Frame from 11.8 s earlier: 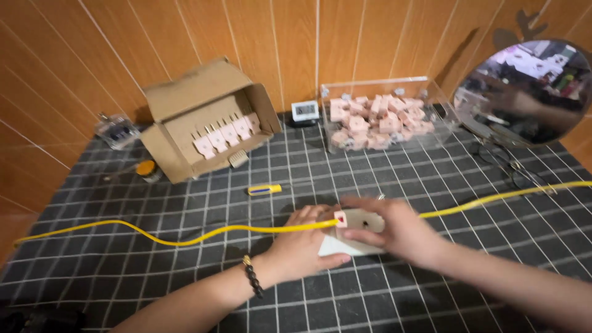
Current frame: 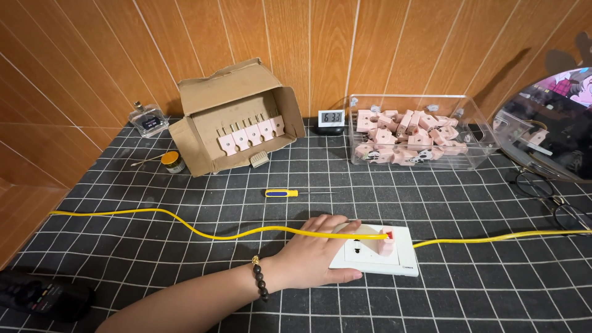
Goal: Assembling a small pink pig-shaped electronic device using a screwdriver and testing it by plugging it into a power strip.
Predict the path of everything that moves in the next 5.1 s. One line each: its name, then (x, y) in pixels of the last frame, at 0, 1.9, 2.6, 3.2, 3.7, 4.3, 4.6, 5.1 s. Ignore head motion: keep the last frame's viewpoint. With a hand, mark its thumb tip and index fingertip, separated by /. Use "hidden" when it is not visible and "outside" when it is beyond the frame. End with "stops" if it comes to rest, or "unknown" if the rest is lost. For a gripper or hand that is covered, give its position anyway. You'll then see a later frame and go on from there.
left hand: (357, 276)/(358, 222) outside/(371, 321) (349, 281)/(350, 218) (349, 274)/(352, 223) (349, 275)/(351, 218) (348, 276)/(353, 229) (349, 277)/(351, 219) (350, 276)/(351, 221)

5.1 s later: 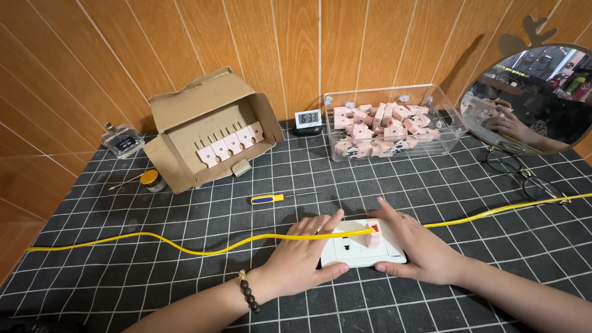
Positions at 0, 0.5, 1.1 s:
right hand: (377, 269)/(377, 201) (378, 268)/(373, 206) (378, 267)/(368, 216)

